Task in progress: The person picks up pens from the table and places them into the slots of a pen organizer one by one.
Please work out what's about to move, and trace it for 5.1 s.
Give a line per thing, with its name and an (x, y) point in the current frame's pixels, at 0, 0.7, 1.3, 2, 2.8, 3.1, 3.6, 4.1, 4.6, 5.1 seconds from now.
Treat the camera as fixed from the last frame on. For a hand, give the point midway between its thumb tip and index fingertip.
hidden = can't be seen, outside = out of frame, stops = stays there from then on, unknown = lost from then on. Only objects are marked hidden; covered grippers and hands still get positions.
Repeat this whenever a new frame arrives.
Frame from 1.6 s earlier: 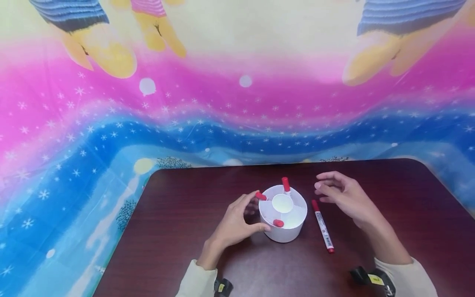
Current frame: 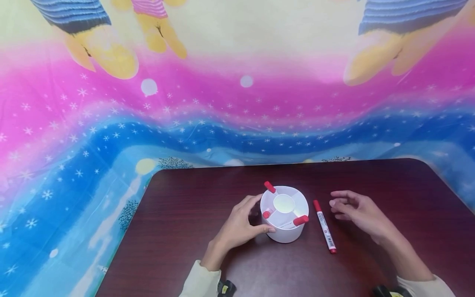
red-capped white marker: (324, 226) (324, 226) (324, 226) (325, 226) (333, 210) (332, 202) (328, 190) (322, 185) (317, 186) (314, 187)
right hand: (334, 200) (332, 207) (326, 215) (323, 218) (332, 201) (333, 191) (332, 179) (327, 176) (322, 177) (319, 177)

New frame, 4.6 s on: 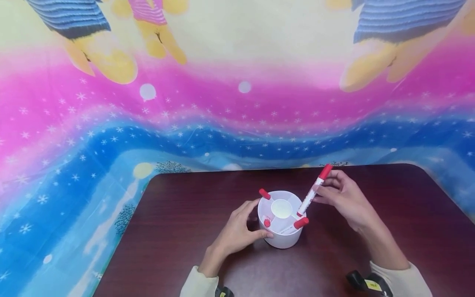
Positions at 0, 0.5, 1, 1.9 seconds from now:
red-capped white marker: (314, 191) (311, 192) (309, 193) (304, 199)
right hand: (319, 182) (317, 182) (315, 183) (308, 187)

